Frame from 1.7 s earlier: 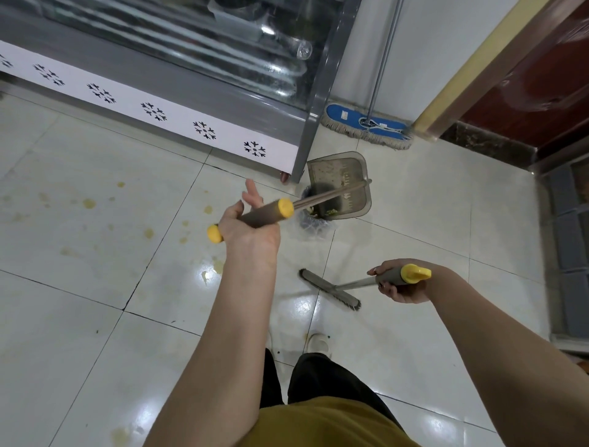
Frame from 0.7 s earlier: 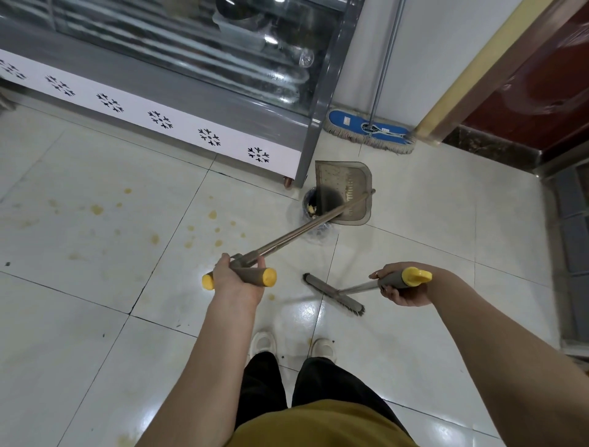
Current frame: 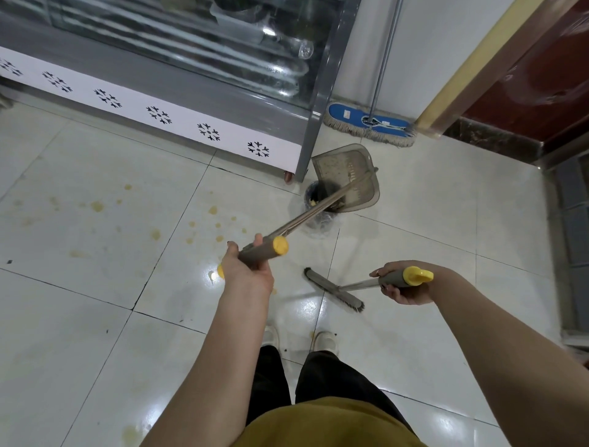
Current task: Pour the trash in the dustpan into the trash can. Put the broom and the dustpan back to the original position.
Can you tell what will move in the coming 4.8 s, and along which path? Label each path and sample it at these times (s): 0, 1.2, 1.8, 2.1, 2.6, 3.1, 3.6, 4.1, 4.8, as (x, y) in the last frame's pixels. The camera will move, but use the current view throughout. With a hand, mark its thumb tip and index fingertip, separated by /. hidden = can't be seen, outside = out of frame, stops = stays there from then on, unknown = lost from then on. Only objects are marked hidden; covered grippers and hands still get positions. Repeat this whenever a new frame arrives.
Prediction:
long-handled gray dustpan: (345, 185) (349, 181) (362, 159) (359, 167) (379, 166) (453, 181) (523, 239) (526, 276) (531, 208)
gray broom with yellow tip: (354, 286) (359, 288) (360, 284) (362, 285) (375, 285) (438, 277) (518, 298) (566, 321) (585, 256)
left hand: (236, 239)/(246, 244) (266, 229)/(268, 230) (276, 225)/(276, 226) (282, 226)/(280, 225) (304, 180)/(303, 178) (387, 130)/(391, 130) (527, 149)/(524, 150) (579, 185)/(572, 182) outside
right hand: (374, 279)/(373, 280) (380, 282)/(377, 285) (383, 281)/(379, 283) (385, 281)/(382, 284) (393, 284)/(393, 285) (452, 265)/(454, 269) (535, 282)/(545, 287) outside outside

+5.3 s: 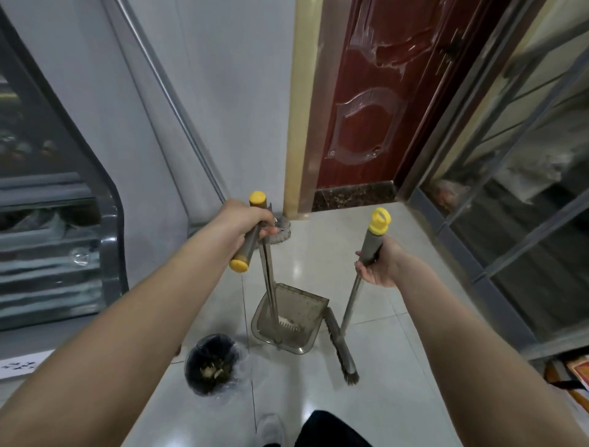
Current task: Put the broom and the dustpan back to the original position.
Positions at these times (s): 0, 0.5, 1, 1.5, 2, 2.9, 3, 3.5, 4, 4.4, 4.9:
long-handled gray dustpan: (286, 316) (271, 241) (259, 209) (223, 235) (200, 235) (213, 318) stops
gray broom with yellow tip: (351, 304) (318, 240) (294, 219) (261, 224) (236, 234) (191, 247) (182, 242) (170, 242) (167, 238) (127, 226) (127, 226)
left hand: (271, 223)/(266, 219) (245, 174)/(240, 170) (225, 172)/(220, 172) (187, 203)/(186, 197) (168, 214)/(168, 208) (130, 206)/(123, 208) (124, 199)/(118, 201) (105, 210)/(104, 213) (94, 204)/(88, 202) (109, 159)/(106, 156) (181, 86)/(171, 82)
right hand: (365, 243)/(358, 256) (321, 181)/(316, 192) (284, 170)/(282, 179) (248, 179)/(244, 194) (218, 191)/(214, 208) (149, 213)/(153, 224) (138, 214)/(146, 227) (132, 215)/(136, 224) (122, 204)/(128, 213) (143, 150)/(145, 157) (201, 79)/(198, 84)

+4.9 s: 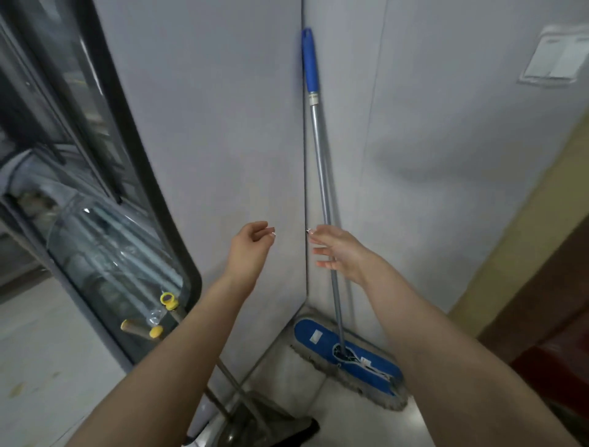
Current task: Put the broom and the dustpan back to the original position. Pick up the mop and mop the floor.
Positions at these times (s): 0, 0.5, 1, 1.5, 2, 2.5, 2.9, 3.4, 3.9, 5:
blue flat mop: (345, 354) (345, 354) (345, 354) (345, 354) (345, 243) (371, 248) (431, 261) (520, 334) outside hidden
left hand: (270, 236)/(266, 225) (325, 206)/(322, 196) (312, 170)/(308, 166) (323, 149)/(310, 150) (322, 147)/(330, 154) (371, 137)/(373, 149) (424, 101)/(425, 119) (506, 84)/(501, 114) outside unknown
right hand: (306, 231)/(312, 228) (360, 194)/(361, 195) (332, 185)/(335, 188) (314, 184)/(322, 187) (314, 193)/(321, 196) (344, 184)/(353, 191) (383, 159)/(394, 173) (433, 166)/(449, 184) (512, 239)/(538, 266) unknown

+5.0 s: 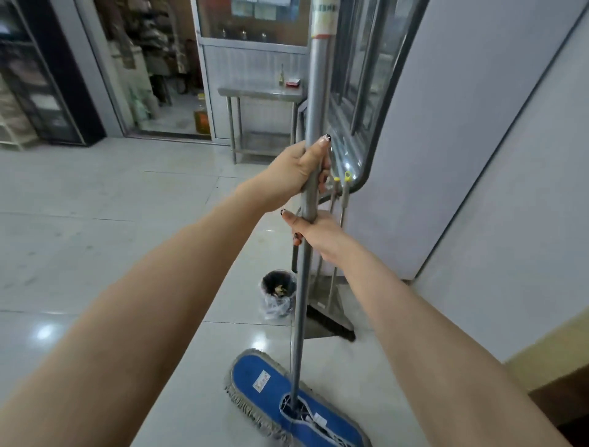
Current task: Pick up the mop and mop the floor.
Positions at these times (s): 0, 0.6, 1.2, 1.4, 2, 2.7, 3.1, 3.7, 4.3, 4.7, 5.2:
blue flat mop: (294, 406) (185, 367) (137, 336) (125, 325) (66, 314) (47, 344) (40, 350) (20, 355) (32, 361) (41, 366) (50, 369)
left hand: (328, 137)/(326, 169) (130, 128)/(132, 153) (49, 113)/(50, 132) (25, 110)/(23, 126) outside outside outside outside outside outside outside
right hand: (281, 211)/(295, 229) (114, 201)/(129, 211) (42, 178)/(60, 184) (24, 175)/(38, 179) outside outside outside outside outside outside outside

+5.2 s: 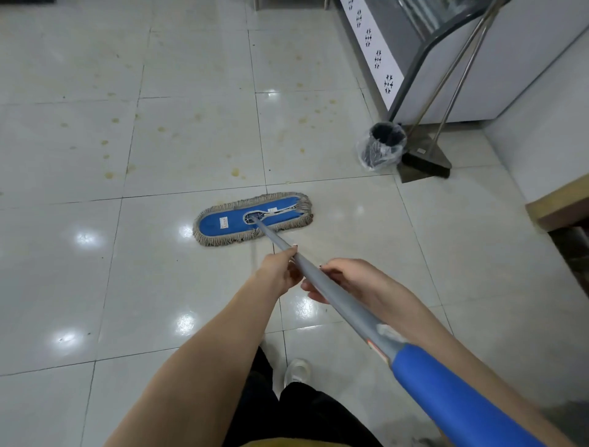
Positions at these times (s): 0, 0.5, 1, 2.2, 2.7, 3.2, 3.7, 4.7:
blue flat mop: (254, 218) (254, 219) (247, 206) (206, 76) (209, 60) (230, 84) (268, 138) (269, 86)
left hand: (300, 249)/(299, 258) (290, 254)/(297, 267) (282, 248)/(285, 261) (237, 121)/(235, 124) (243, 106)/(242, 112) (265, 134)/(264, 145) (308, 195)/(307, 201) (301, 136)/(301, 145)
right hand: (317, 272)/(307, 282) (288, 287)/(289, 302) (271, 278)/(280, 290) (222, 116)/(222, 116) (229, 98)/(227, 99) (249, 128)/(249, 130) (295, 195)/(296, 202) (283, 125)/(287, 125)

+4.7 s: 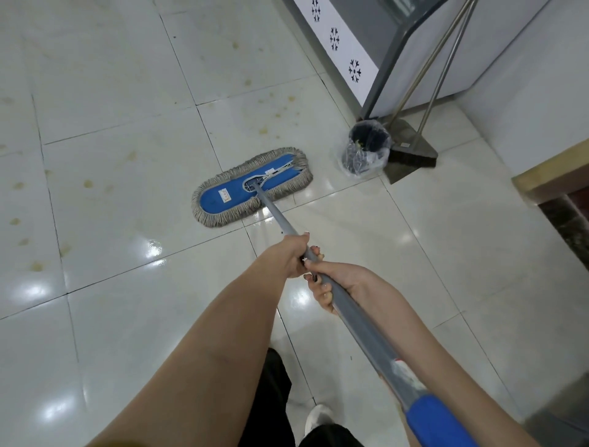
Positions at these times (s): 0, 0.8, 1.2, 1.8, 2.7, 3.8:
blue flat mop: (253, 185) (243, 55) (249, 8) outside outside outside
left hand: (310, 233)/(310, 243) (287, 116)/(286, 125) (291, 66)/(291, 76) (273, 10)/(273, 12) (323, 57)/(325, 61) (323, 39)/(321, 46)
right hand: (300, 263)/(313, 277) (275, 114)/(284, 114) (285, 53)/(295, 49) outside (323, 45)/(334, 42) (321, 22)/(326, 25)

